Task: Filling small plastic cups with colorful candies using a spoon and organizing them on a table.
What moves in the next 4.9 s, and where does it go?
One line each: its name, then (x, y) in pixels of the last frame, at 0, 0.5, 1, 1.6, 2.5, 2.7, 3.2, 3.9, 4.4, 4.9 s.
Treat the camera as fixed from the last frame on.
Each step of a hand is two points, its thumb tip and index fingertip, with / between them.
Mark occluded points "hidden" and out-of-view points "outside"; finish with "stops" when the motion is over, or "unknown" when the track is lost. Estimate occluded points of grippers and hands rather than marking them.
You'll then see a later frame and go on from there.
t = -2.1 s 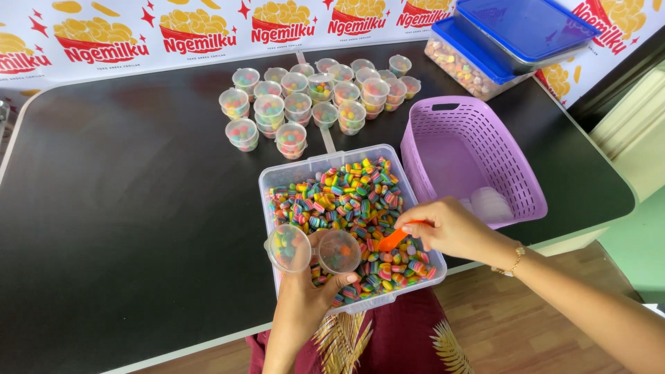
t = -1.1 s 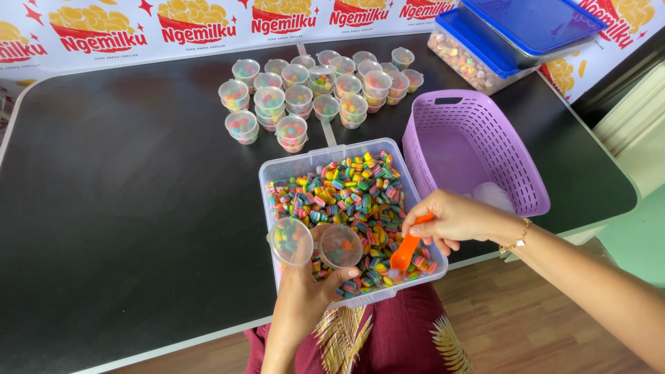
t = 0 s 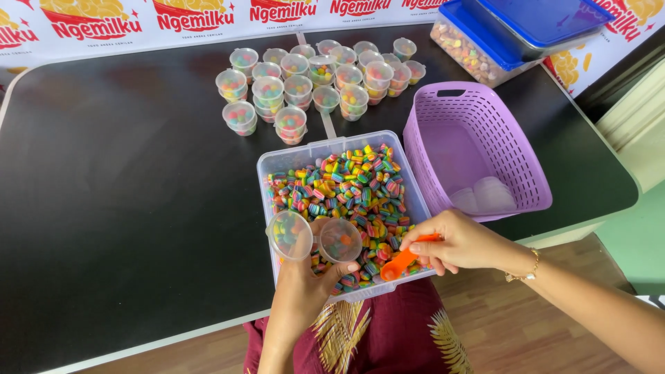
orange plastic spoon: (406, 258) (375, 231) (381, 258) (392, 265) (361, 219) (406, 207) (417, 222) (366, 210) (408, 189) (384, 178)
right hand: (411, 249)/(399, 252) (393, 230)/(376, 221) (409, 252)/(386, 255) (398, 255)/(387, 258) (396, 211)/(374, 211) (414, 192)/(405, 203) (413, 211)/(411, 223) (365, 200)/(356, 209) (413, 188)/(401, 189) (384, 175)/(379, 173)

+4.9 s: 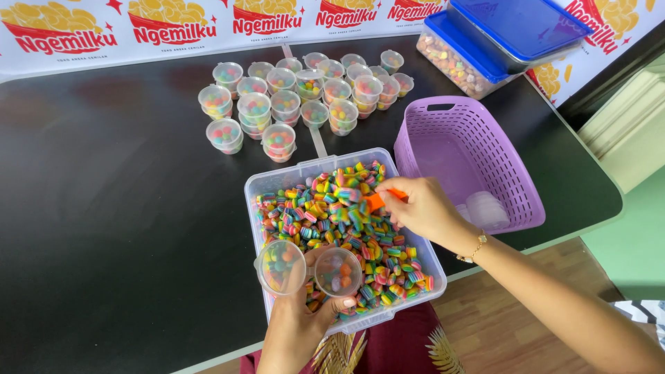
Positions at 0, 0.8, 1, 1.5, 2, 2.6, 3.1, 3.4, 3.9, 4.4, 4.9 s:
orange plastic spoon: (381, 199) (373, 201) (386, 204) (380, 210) (381, 207) (387, 210) (379, 221) (361, 225) (352, 234) (358, 224) (347, 213)
small clear plastic cup with hinged lid: (338, 273) (337, 273) (337, 273) (337, 274) (338, 272) (339, 273) (339, 271) (337, 270) (309, 256) stops
left hand: (352, 296)/(329, 249) (351, 297)/(329, 248) (353, 296)/(328, 248) (352, 297)/(326, 246) (354, 292)/(331, 249) (355, 294)/(332, 251) (356, 293)/(332, 250) (352, 290)/(325, 246) (332, 272)/(298, 240) stops
right hand: (381, 197)/(375, 194) (382, 201)/(373, 194) (398, 199)/(383, 193) (392, 207)/(379, 201) (386, 206)/(378, 198) (394, 210)/(385, 200) (387, 217)/(377, 212) (372, 221)/(364, 216) (366, 226)/(357, 227) (368, 218)/(361, 212) (352, 211)/(349, 199)

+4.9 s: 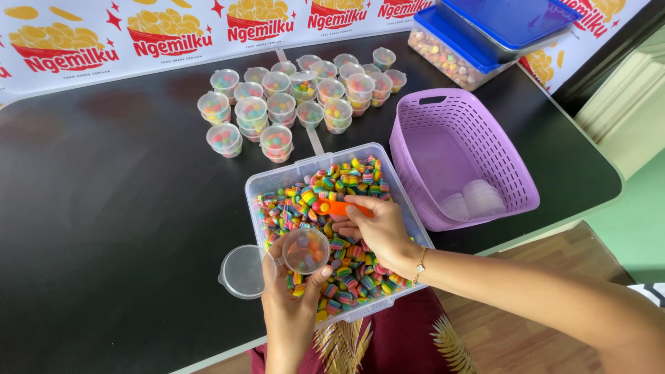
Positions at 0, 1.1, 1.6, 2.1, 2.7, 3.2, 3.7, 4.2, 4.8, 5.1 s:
orange plastic spoon: (342, 209) (387, 203) (385, 210) (386, 219) (382, 212) (375, 215) (376, 218) (328, 249) (346, 248) (341, 255)
small clear plastic cup with hinged lid: (306, 251) (316, 255) (317, 256) (317, 254) (318, 255) stops
left hand: (328, 267)/(294, 236) (336, 274)/(306, 239) (336, 276)/(305, 240) (337, 271)/(306, 238) (338, 273)/(308, 238) (339, 274)/(307, 238) (340, 273)/(308, 238) (340, 275)/(312, 241) (340, 280)/(312, 235) (334, 283)/(292, 237)
right hand: (346, 207)/(343, 196) (412, 191)/(383, 195) (407, 221)/(385, 217) (389, 222)/(376, 218) (391, 215)/(383, 202) (385, 215)/(375, 205) (390, 220)/(377, 208) (354, 268)/(330, 245) (387, 259)/(352, 249) (381, 264)/(345, 259)

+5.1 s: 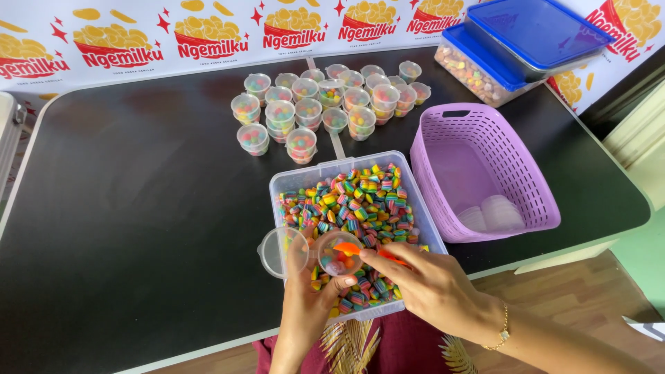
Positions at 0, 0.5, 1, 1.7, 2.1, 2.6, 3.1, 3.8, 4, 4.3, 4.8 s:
orange plastic spoon: (362, 251) (357, 246) (400, 234) (404, 218) (421, 165) (431, 132) (419, 164) (382, 40) (350, 48) (356, 45) (479, 179)
small clear plastic cup with hinged lid: (340, 255) (341, 258) (339, 258) (362, 254) (370, 196) (383, 166) (374, 197) (351, 73) (329, 85) stops
left hand: (354, 277)/(316, 231) (349, 283)/(309, 232) (345, 279)/(317, 223) (370, 263)/(348, 229) (372, 200)/(353, 176) (383, 160)/(370, 146) (374, 183)/(375, 183) (369, 172)/(367, 164) (361, 180)/(362, 171) (348, 178)/(349, 166) (342, 179)/(345, 170)
right hand: (400, 264)/(367, 254) (396, 257)/(363, 248) (419, 245)/(405, 237) (367, 249)/(400, 244) (391, 197)/(414, 200) (397, 155)/(423, 166) (388, 187)/(416, 189) (364, 70)/(381, 63) (339, 75)/(350, 69) (341, 61)/(361, 68) (478, 198)/(505, 180)

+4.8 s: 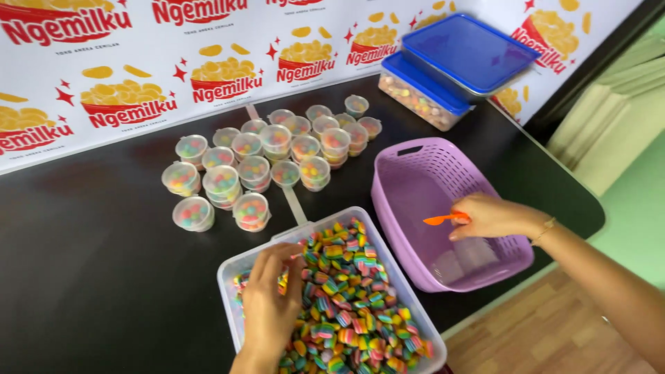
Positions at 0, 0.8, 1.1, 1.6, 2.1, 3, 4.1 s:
orange plastic spoon: (447, 218) (466, 212) (363, 246) (391, 294) (352, 305) (356, 297) (358, 303)
small clear plastic cup with hinged lid: (475, 252) (428, 253) (340, 331) (271, 321) (263, 318) (265, 318) (271, 316)
left hand: (298, 261)/(301, 250) (371, 309)/(334, 254) (385, 360)/(332, 296) (316, 317)/(256, 296) (307, 311)/(251, 293) (310, 316)/(251, 295) (312, 317)/(256, 294)
right hand: (450, 238)/(472, 218) (430, 226)/(436, 238) (344, 282)/(336, 285) (408, 293)/(413, 301) (344, 307)/(346, 299) (368, 301)/(364, 303) (371, 305)/(366, 302)

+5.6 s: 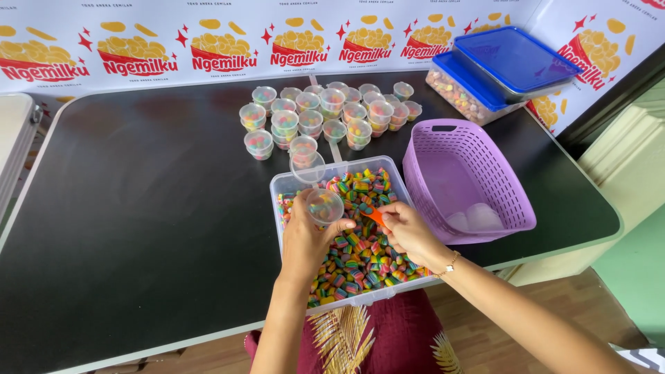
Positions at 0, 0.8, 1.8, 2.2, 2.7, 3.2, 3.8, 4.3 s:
orange plastic spoon: (376, 216) (378, 194) (380, 233) (361, 245) (365, 229) (368, 243) (372, 241) (387, 202)
small clear plastic cup with hinged lid: (324, 208) (341, 217) (336, 211) (324, 204) (317, 201) (321, 204) (321, 204) (332, 208)
left hand: (355, 221)/(311, 191) (369, 233)/(335, 196) (362, 226)/(326, 192) (352, 213)/(309, 185) (348, 210)/(303, 185) (351, 211)/(307, 184) (349, 211)/(305, 185) (362, 222)/(323, 186)
right hand: (384, 215)/(378, 211) (397, 200)/(378, 188) (391, 230)/(378, 228) (377, 246)/(358, 243) (392, 227)/(372, 230) (379, 237)/(369, 240) (380, 237)/(374, 235) (400, 202)/(389, 194)

